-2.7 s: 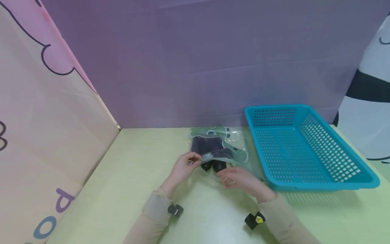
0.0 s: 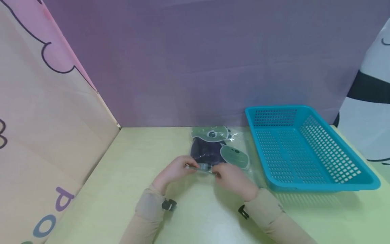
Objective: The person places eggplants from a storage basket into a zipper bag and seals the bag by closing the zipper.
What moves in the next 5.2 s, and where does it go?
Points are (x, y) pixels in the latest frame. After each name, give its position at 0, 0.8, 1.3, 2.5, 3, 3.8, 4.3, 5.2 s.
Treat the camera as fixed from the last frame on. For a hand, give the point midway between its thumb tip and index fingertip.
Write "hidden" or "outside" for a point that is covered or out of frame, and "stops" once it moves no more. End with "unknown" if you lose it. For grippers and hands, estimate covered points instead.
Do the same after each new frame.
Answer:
left hand: (199, 169) (193, 167) (193, 166) (192, 163) (190, 162) (189, 164) (189, 165) (188, 167)
right hand: (215, 177) (215, 172) (212, 173) (194, 164) (194, 164) (192, 164) (193, 166) (199, 171)

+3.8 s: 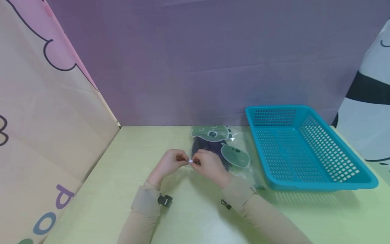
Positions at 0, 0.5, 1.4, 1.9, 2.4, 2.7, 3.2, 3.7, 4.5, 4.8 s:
right hand: (193, 163) (193, 165) (199, 170) (201, 171) (202, 172) (203, 173) (203, 174) (204, 176) (206, 179) (208, 179)

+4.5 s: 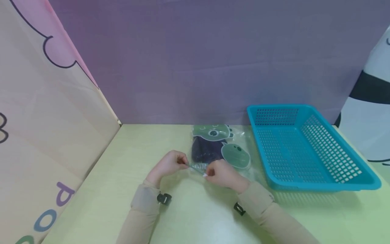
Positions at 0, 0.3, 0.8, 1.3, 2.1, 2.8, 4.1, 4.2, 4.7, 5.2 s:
right hand: (207, 178) (208, 178) (210, 179) (213, 180) (214, 180) (217, 180) (221, 181) (222, 181) stops

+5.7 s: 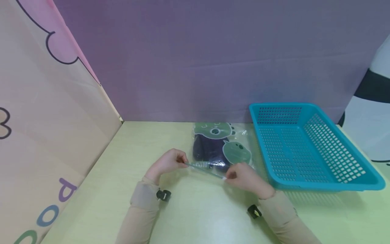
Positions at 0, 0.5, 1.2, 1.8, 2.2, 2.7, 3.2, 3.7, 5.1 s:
right hand: (226, 179) (227, 179) (229, 180) (230, 180) (231, 180) (232, 181) (233, 182) (231, 182) (238, 181)

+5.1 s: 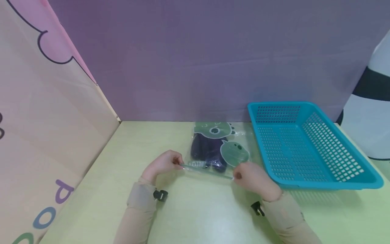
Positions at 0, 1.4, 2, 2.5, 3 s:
right hand: (237, 181) (245, 175) (248, 176) stops

